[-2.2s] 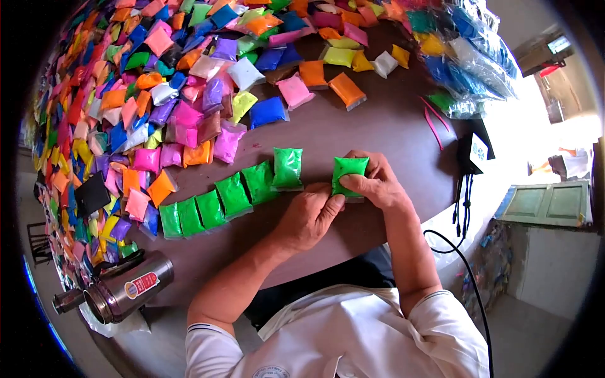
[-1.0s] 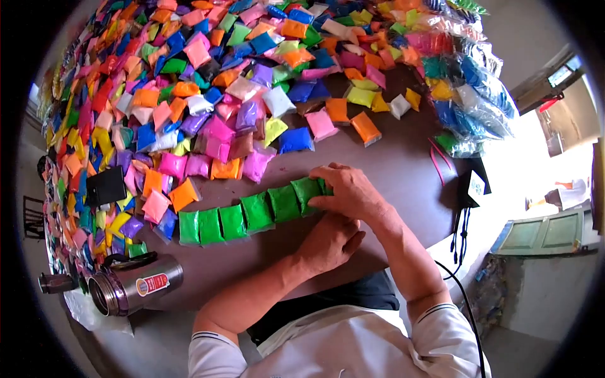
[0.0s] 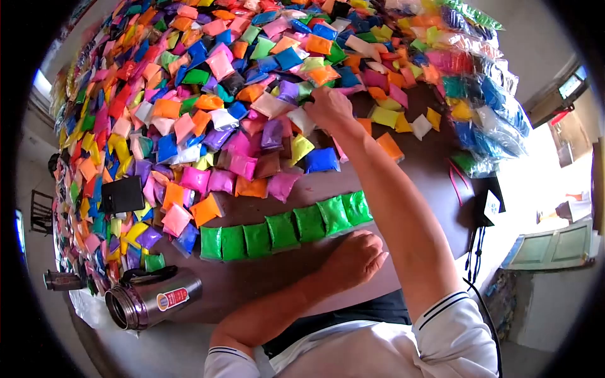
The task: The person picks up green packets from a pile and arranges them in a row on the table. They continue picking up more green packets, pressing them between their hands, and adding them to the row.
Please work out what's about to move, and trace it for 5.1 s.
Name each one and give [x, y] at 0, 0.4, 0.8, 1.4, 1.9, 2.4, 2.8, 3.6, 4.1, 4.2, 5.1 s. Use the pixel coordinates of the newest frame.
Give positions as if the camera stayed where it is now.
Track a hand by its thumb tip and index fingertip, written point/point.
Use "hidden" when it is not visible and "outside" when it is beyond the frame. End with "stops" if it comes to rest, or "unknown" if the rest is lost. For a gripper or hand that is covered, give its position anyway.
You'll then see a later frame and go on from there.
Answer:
green packet: [304, 90] [305, 91] [344, 98] [392, 195] [404, 231] [395, 235] [398, 244] [395, 239] stops
left hand: [381, 258]/[380, 250] [382, 257]/[379, 252] [384, 256]/[376, 251] [389, 252]/[378, 252] [388, 249]/[380, 253] [386, 243]/[380, 248] [391, 257]/[380, 251] [389, 254]/[380, 250] stops
right hand: [308, 104]/[316, 101] [308, 99]/[316, 85] [357, 98]/[347, 85] [390, 196]/[384, 179] [397, 238]/[397, 225] [403, 243]/[406, 222] [395, 239]/[389, 235] [403, 234]/[392, 236] [400, 239]/[390, 236] [398, 241]/[388, 235] [413, 239]/[393, 231]

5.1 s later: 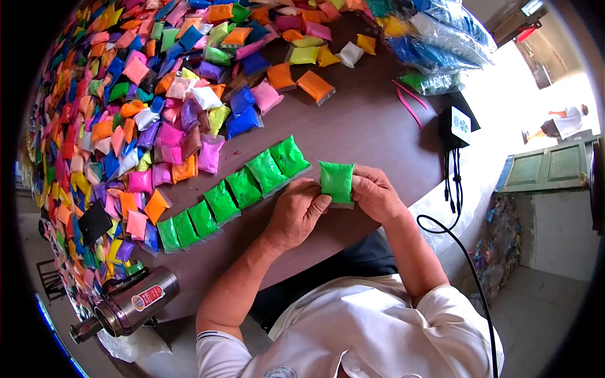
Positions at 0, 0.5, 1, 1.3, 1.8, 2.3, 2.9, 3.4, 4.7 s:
green packet: [337, 182] [336, 188] [334, 185] [337, 183] [334, 185] [326, 153] [308, 145] stops
left hand: [332, 197]/[325, 201] [333, 200]/[329, 203] [334, 202]/[331, 196] [332, 203]/[329, 193] [336, 210]/[330, 199] [333, 206]/[327, 201] [333, 206]/[324, 202] [329, 208]/[322, 208] [335, 206]/[324, 204]
right hand: [356, 177]/[334, 173] [337, 197]/[334, 182] [329, 190]/[328, 183] [332, 190]/[331, 186] [332, 190]/[328, 184] [331, 148]/[323, 141] [310, 146]/[320, 129] [313, 149]/[313, 139] [215, 259]/[207, 224]

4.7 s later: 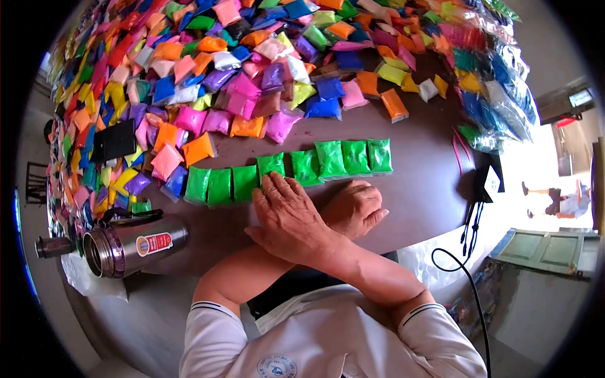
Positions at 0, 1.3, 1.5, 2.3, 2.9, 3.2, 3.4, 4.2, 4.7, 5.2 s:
green packet: [347, 10] [347, 10] [347, 10] [347, 10] [347, 10] [347, 10] [347, 10] [349, 8] [372, 33] [402, 136]
orange packet: [340, 30] [340, 30] [340, 30] [340, 30] [340, 31] [309, 35] [300, 46] [310, 49] stops
left hand: [384, 214]/[375, 209] [374, 213]/[387, 192] [378, 215]/[390, 194] [385, 214]/[375, 211] [383, 216]/[376, 210] [382, 217]/[376, 210] [383, 217]/[379, 206] [384, 217]/[375, 211] [382, 216]/[374, 211] [383, 200]/[375, 204]
right hand: [254, 227]/[259, 188] [351, 185]/[366, 161] [354, 184]/[367, 160] [362, 95]/[366, 88] [339, 38]/[347, 19] [315, 48]/[310, 24] [310, 45]/[306, 38] [346, 10]/[354, 9] [373, 28]/[367, 26] [403, 134]/[399, 119]

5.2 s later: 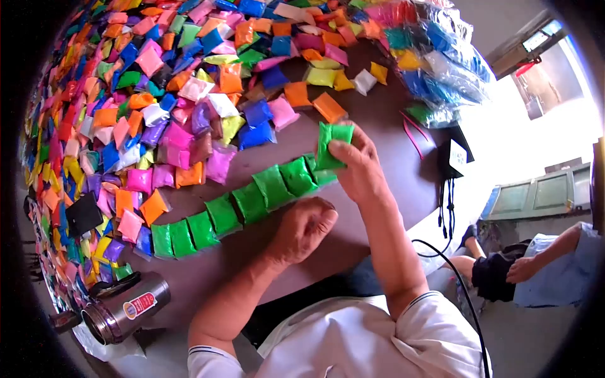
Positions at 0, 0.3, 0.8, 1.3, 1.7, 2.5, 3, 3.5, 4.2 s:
green packet: [333, 146] [346, 196] [351, 200] [347, 199] [350, 199] [355, 206] [338, 203] [338, 206] [344, 201]
left hand: [333, 216]/[329, 219] [340, 216]/[338, 213] [341, 218]/[333, 220] [337, 214]/[329, 225] [339, 216]/[326, 226] [340, 214]/[336, 224] [335, 216]/[338, 207] [345, 222]/[342, 217] [344, 227]/[339, 225]
right hand: [333, 144]/[328, 128] [345, 197]/[338, 185] [347, 197]/[337, 193] [356, 190]/[342, 198] [344, 208]/[340, 212] [364, 219]/[342, 200] [355, 207]/[338, 202] [343, 208]/[338, 205] [346, 202]/[341, 201]

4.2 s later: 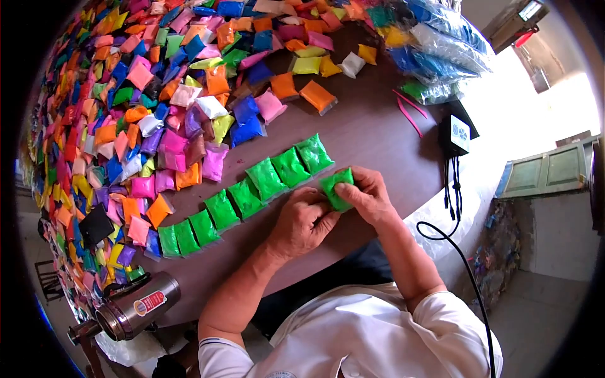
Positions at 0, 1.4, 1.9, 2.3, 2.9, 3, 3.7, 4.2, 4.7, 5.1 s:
green packet: [337, 188] hidden hidden [340, 145] stops
green packet: [234, 58] [234, 58] [227, 58] [260, 75] [329, 119] [333, 144] [322, 192] [328, 198] [332, 201] [339, 201]
left hand: [339, 214]/[333, 213] [335, 218]/[329, 216] [337, 220]/[326, 219] [342, 215]/[330, 216] [338, 211]/[324, 216] [328, 208]/[319, 220] [332, 207]/[323, 203] [327, 213]/[325, 214] [328, 215]/[321, 215] [333, 217]/[322, 220]
right hand: [337, 188]/[333, 188] [290, 100]/[288, 89] [235, 63]/[236, 57] [265, 40]/[264, 30] [346, 131]/[343, 115] [347, 159]/[343, 144] [342, 196]/[336, 186] [346, 193]/[339, 180] [340, 209]/[335, 198] [342, 208]/[334, 194]

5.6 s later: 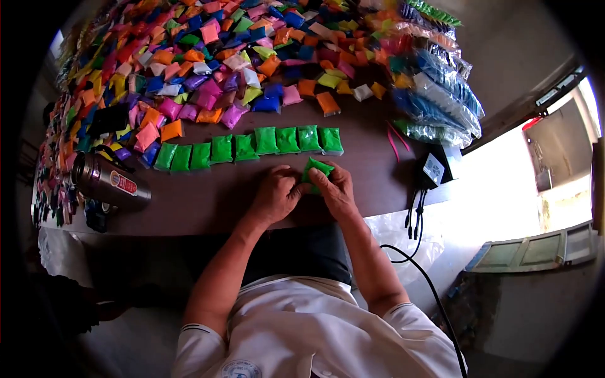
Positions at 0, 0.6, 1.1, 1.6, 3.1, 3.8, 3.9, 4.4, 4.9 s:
right hand: [312, 170]/[308, 168] [317, 166]/[310, 172] [313, 172]/[308, 169] [316, 172]/[315, 164] [331, 171]/[322, 167] [322, 172]/[317, 165] [319, 172]/[316, 164] [314, 174]/[311, 172] [313, 173]/[309, 172]

